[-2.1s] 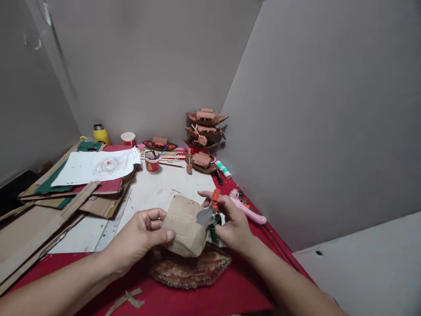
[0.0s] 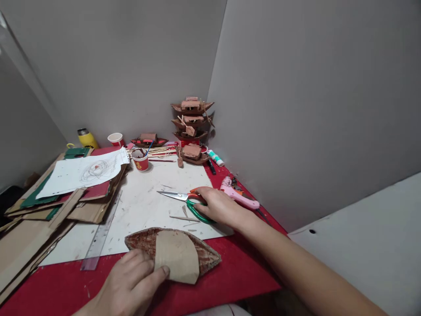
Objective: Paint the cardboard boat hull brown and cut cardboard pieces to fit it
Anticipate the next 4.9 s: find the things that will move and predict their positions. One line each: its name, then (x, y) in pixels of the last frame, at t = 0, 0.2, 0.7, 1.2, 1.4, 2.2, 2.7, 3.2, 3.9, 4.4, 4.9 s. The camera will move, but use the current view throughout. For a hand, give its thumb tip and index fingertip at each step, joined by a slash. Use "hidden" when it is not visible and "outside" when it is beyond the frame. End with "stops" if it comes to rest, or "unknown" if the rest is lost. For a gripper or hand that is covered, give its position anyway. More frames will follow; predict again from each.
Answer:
curved tan cardboard piece: (177, 255) (176, 253) (172, 254) (171, 250) (172, 246) (174, 247) (176, 252) (175, 249) (174, 244) (174, 244) (172, 248)
left hand: (149, 280)/(169, 271) (151, 277)/(167, 265) (155, 256)/(159, 256) (152, 249)/(158, 246) (152, 249)/(160, 239) (152, 263)/(159, 271) (154, 267)/(166, 274) unknown
right hand: (196, 203)/(193, 198) (197, 222)/(185, 212) (187, 245)/(180, 242) (186, 241)/(179, 241) (184, 237)/(178, 236) (185, 240)/(184, 243) (190, 244)/(184, 248) (192, 237)/(186, 243) (188, 237)/(185, 238) (187, 237)/(184, 239) (188, 238)/(185, 241)

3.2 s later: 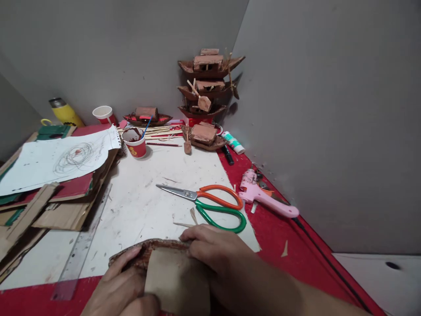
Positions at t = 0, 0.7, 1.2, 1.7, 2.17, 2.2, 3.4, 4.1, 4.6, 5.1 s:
right hand: (202, 261)/(194, 274) (196, 259)/(192, 263) (194, 258)/(190, 265) (195, 260)/(191, 268) (193, 260)/(186, 261) (192, 259)/(183, 256) (194, 273)/(178, 262) (190, 269)/(170, 248) (194, 268)/(172, 248) (187, 302)/(180, 268)

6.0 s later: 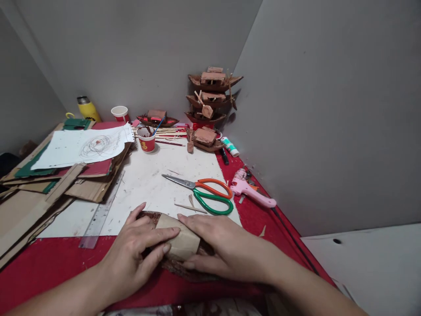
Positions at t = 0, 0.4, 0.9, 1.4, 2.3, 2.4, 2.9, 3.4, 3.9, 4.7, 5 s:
curved tan cardboard piece: (179, 237) (178, 244) (174, 247) (175, 242) (176, 244) (177, 242) (176, 244) (177, 247) (175, 231) (170, 219) (171, 220)
brown cardboard boat hull: (181, 249) (181, 249) (181, 249) (181, 249) (181, 249) (181, 249) (181, 249) (181, 249) (181, 236) (172, 238) (174, 237)
left hand: (164, 241)/(181, 233) (155, 252)/(180, 243) (144, 255)/(155, 220) (162, 251)/(148, 265) (167, 253)/(163, 253) (166, 249)/(162, 257) (157, 253)/(158, 269) (157, 261)/(148, 271) (159, 239)/(154, 246) (156, 227)/(156, 221) (158, 228)/(156, 223)
right hand: (190, 259)/(177, 217) (187, 244)/(183, 239) (191, 239)/(188, 241) (192, 237)/(188, 239) (193, 237)/(191, 242) (193, 237)/(191, 242) (193, 237)/(189, 240) (193, 240)/(190, 242) (191, 230)/(190, 230) (188, 228)/(185, 224) (188, 228)/(185, 224)

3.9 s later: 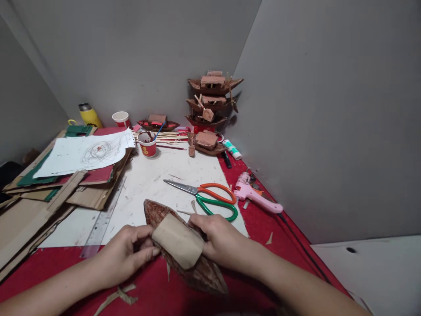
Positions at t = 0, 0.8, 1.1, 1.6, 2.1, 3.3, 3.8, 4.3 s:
curved tan cardboard piece: (178, 241) (172, 228) (174, 229) (174, 232) (186, 242) (107, 211) (87, 204) (95, 198)
orange and green scissors: (200, 194) (200, 194) (200, 194) (200, 194) (200, 194) (194, 196) (200, 187) (204, 205)
brown cardboard boat hull: (184, 248) (176, 246) (178, 247) (174, 243) stops
left hand: (161, 250)/(157, 258) (158, 238)/(158, 230) (160, 238)/(158, 232) (161, 239)/(159, 238) (174, 259)/(178, 250) (96, 223)/(109, 198) (76, 217)/(91, 187) (90, 206)/(95, 186)
right hand: (194, 240)/(194, 239) (191, 236)/(188, 232) (191, 237)/(188, 233) (190, 233)/(184, 226) (194, 226)/(180, 217) (211, 210)/(206, 205) (214, 199)/(210, 192) (208, 235)/(205, 205)

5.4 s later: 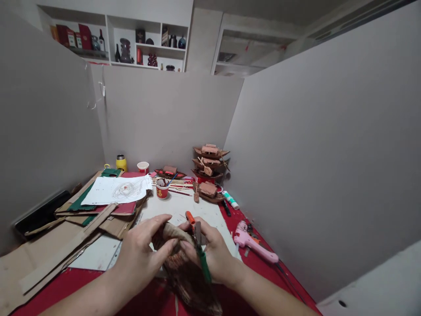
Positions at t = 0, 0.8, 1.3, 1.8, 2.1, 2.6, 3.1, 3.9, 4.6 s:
curved tan cardboard piece: (176, 233) (172, 255) (172, 257) (180, 278) (181, 285) (179, 289) (182, 297) (182, 235) (159, 209)
orange and green scissors: (199, 245) (218, 223) (210, 236) (211, 229) (211, 229) (211, 229) (211, 229) (211, 229) (208, 233)
left hand: (173, 239)/(173, 217) (174, 236)/(170, 243) (173, 241)/(172, 246) (183, 261)/(183, 266) (184, 266)/(185, 273) (184, 272)/(184, 279) (186, 280)/(186, 294) (174, 231)/(173, 237) (151, 208)/(155, 209)
right hand: (183, 243)/(183, 234) (198, 231)/(198, 230) (213, 238)/(214, 234) (186, 263)/(185, 270) (187, 267)/(191, 283) (194, 278)/(187, 281) (193, 287)/(203, 309) (197, 242)/(190, 235) (222, 246)/(216, 243)

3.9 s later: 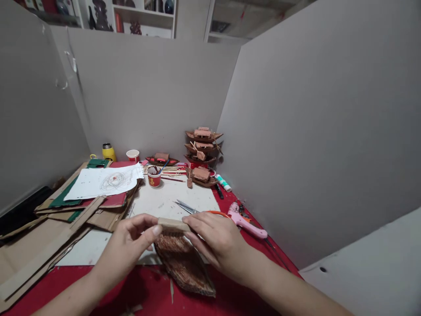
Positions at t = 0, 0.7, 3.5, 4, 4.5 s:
curved tan cardboard piece: (173, 226) (147, 201) (134, 194) stops
orange and green scissors: (196, 212) (201, 219) hidden hidden (189, 243)
left hand: (163, 225)/(163, 230) (137, 201)/(142, 201) (146, 207)/(146, 216) (146, 208)/(145, 215) (146, 212)/(147, 209)
right hand: (189, 233)/(182, 225) (215, 229)/(209, 227) unknown

